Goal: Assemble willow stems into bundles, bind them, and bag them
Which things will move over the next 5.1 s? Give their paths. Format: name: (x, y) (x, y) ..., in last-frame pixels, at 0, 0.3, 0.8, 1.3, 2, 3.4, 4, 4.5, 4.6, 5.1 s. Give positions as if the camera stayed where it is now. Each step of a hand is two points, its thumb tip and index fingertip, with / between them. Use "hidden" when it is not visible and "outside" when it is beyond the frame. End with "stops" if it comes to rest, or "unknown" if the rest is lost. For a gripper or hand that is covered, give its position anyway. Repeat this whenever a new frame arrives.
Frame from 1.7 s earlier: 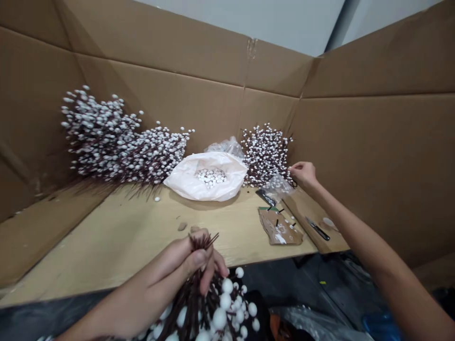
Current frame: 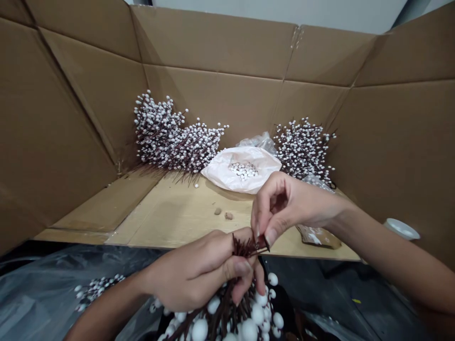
bundle of willow stems with white buds: (227, 311) (223, 312) (222, 312) (213, 313) (207, 317) (191, 310) (165, 325) outside outside outside
thin rubber band: (266, 243) (258, 246) (256, 245) (253, 244) (252, 252) (239, 267) (228, 279) hidden hidden hidden
left hand: (259, 264)/(240, 295) (257, 262)/(253, 281) (254, 259)/(247, 287) (256, 259)/(234, 295) (264, 271)/(233, 303) (246, 291)/(221, 305) (230, 299)/(207, 319) (226, 335)/outside (228, 328)/outside (228, 331)/outside
right hand: (267, 247)/(263, 234) (263, 245)/(258, 238) (248, 240)/(253, 240) (240, 229)/(250, 238) (235, 238)/(246, 245) (258, 258)/(259, 287) (247, 283)/(246, 309) (240, 304)/(229, 327) (234, 305)/(222, 336) (226, 308)/outside

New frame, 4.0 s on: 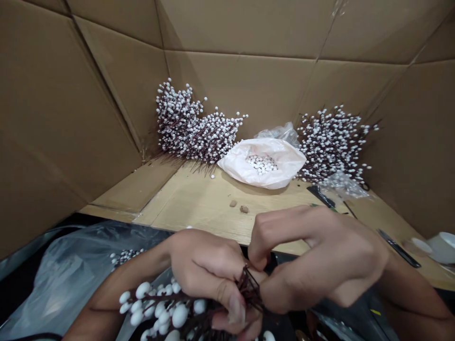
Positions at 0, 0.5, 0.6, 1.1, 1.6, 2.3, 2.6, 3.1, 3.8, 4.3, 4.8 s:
bundle of willow stems with white buds: (188, 315) outside outside (180, 338) outside outside hidden hidden (207, 215) (198, 179) (202, 178)
thin rubber band: (252, 280) hidden hidden hidden hidden hidden hidden hidden (305, 182) (287, 172) (279, 178)
left hand: (256, 304)/(229, 316) outside (256, 336)/(219, 338) (255, 338)/(216, 340) outside (259, 298)/(228, 303) unknown
right hand: (276, 291)/(271, 315) (266, 309)/(255, 334) (260, 311)/outside (254, 316)/outside (288, 331)/(282, 339) (327, 259)/(313, 266) unknown

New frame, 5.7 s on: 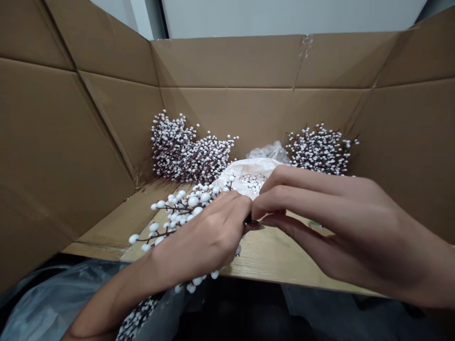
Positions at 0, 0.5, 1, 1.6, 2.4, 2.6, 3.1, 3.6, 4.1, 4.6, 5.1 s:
bundle of willow stems with white buds: (188, 218) (190, 217) (192, 219) (196, 229) (189, 224) (198, 237) (214, 264) (225, 258) (221, 261) (211, 265) (207, 258)
thin rubber band: hidden hidden hidden hidden (263, 216) (262, 216) (260, 210) (250, 204) (236, 202) (223, 205) (213, 203)
left hand: (244, 217)/(250, 226) (245, 218)/(253, 233) (250, 222)/(254, 236) (236, 219)/(250, 231) (232, 211)/(249, 217) (232, 212)/(249, 216) (246, 209)/(245, 220) (250, 202)/(244, 218) (248, 204)/(237, 207) (227, 206)/(234, 180) (211, 187)/(219, 196)

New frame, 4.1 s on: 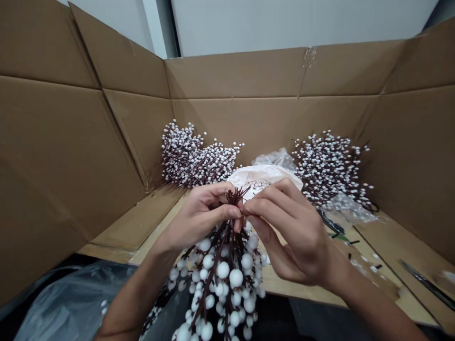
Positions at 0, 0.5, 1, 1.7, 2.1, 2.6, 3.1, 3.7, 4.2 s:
bundle of willow stems with white buds: (224, 267) (215, 271) (211, 264) (201, 265) (201, 266) (200, 268) (206, 267) (225, 267) (226, 273)
thin rubber band: (240, 209) (227, 212) (218, 209) hidden hidden hidden hidden hidden hidden
left hand: (251, 212)/(240, 215) (231, 214)/(238, 188) (216, 194)/(224, 203) (214, 192)/(223, 199) (203, 196)/(211, 210) (207, 194)/(217, 200) (223, 254)/(237, 223) (243, 228)/(254, 214) (251, 227)/(259, 214)
right hand: (257, 219)/(243, 221) (247, 224)/(232, 223) (227, 216)/(220, 215) (209, 222)/(214, 228) (210, 216)/(210, 215) (199, 217)/(203, 212) (210, 211)/(209, 214) (208, 200)/(223, 214) (216, 204)/(231, 219)

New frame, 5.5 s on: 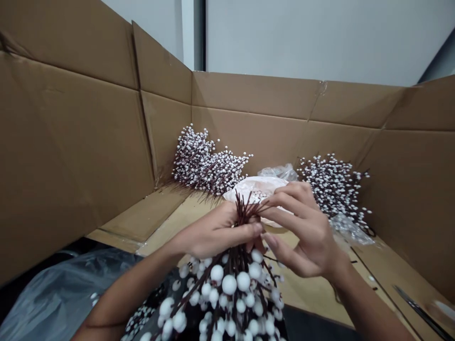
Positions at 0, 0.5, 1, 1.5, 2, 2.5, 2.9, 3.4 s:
bundle of willow stems with white buds: (227, 282) (217, 270) (215, 276) (223, 271) (227, 274) (224, 291) (234, 310) (247, 303)
left hand: (266, 228)/(258, 247) (261, 217)/(253, 227) (248, 210)/(245, 219) (245, 205)/(234, 222) (250, 227)/(249, 218) (262, 230)/(268, 220) (271, 241)/(275, 229) (279, 247)/(267, 226)
right hand: (264, 231)/(255, 218) (257, 219)/(251, 218) (239, 240)/(237, 243) (246, 237)/(239, 239) (253, 237)/(250, 233) (250, 218)/(242, 208) (258, 223)/(254, 218) (271, 226)/(268, 227)

